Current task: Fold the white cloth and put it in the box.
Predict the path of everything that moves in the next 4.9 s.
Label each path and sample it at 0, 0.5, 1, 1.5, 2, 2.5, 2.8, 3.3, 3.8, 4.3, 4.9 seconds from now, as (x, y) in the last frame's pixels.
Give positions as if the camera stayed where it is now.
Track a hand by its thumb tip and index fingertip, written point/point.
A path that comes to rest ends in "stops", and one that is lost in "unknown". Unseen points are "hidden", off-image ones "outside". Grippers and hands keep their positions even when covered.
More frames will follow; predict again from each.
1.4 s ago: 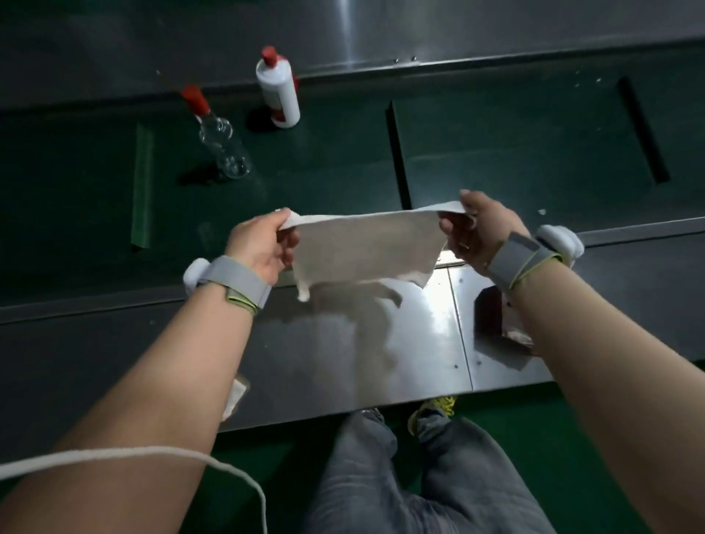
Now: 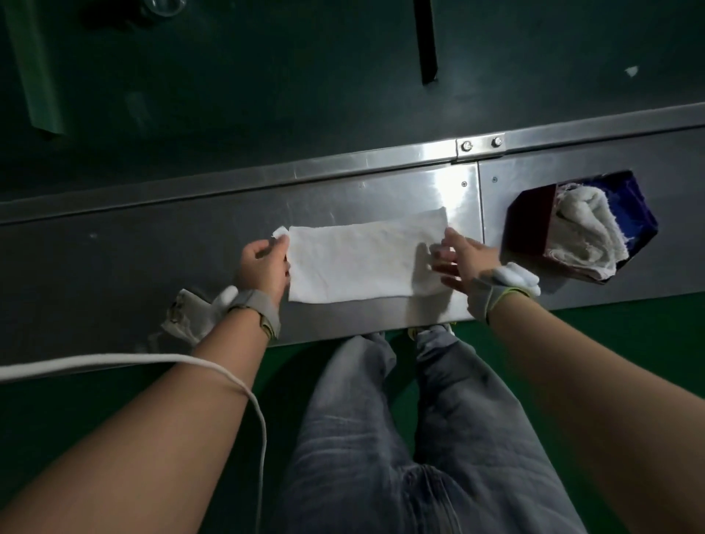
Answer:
large white cloth: (367, 260) (371, 260) (410, 243) (415, 254) (414, 248) (415, 247) (416, 236) (401, 238) (515, 291) (610, 224) (583, 226)
left hand: (286, 238)/(276, 242) (315, 284)/(283, 291) (432, 283)/(422, 269) (392, 275)/(374, 282) (408, 297)/(398, 282) (402, 295)/(400, 280) (394, 252)/(392, 247) (380, 236)/(365, 237) (479, 266)/(484, 260) (578, 212)/(584, 203) (553, 222)/(558, 208)
right hand: (444, 231)/(438, 246) (403, 281)/(402, 278) (424, 245)/(410, 259) (445, 270)/(467, 262) (423, 291)/(420, 275) (431, 275)/(435, 266) (429, 248)/(431, 236) (412, 228)/(404, 212) (492, 302)/(499, 294) (582, 236)/(595, 249) (571, 242)/(567, 238)

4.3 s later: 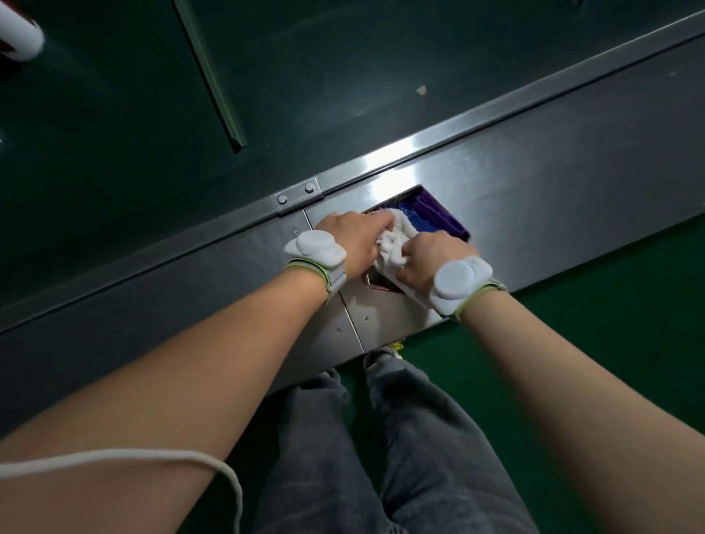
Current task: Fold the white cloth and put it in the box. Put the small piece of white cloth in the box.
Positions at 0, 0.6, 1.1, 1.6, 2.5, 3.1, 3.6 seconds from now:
large white cloth: (393, 249) (382, 253) (382, 251) (389, 237) (383, 238) stops
small stained white cloth piece: (53, 439) (53, 439) (53, 439) (53, 439) (116, 375) (398, 250) (409, 257)
left hand: (380, 239)/(385, 229) (369, 252)/(372, 237) (368, 245)/(373, 228) (192, 390)/(186, 370) (116, 385)/(119, 380) (385, 249)/(379, 241) (388, 251)/(372, 259)
right hand: (394, 261)/(411, 269) (395, 267)/(395, 261) (397, 262)/(398, 269) (389, 266)/(400, 252) (179, 371)/(186, 359) (400, 257)/(408, 272) (411, 261)/(425, 279)

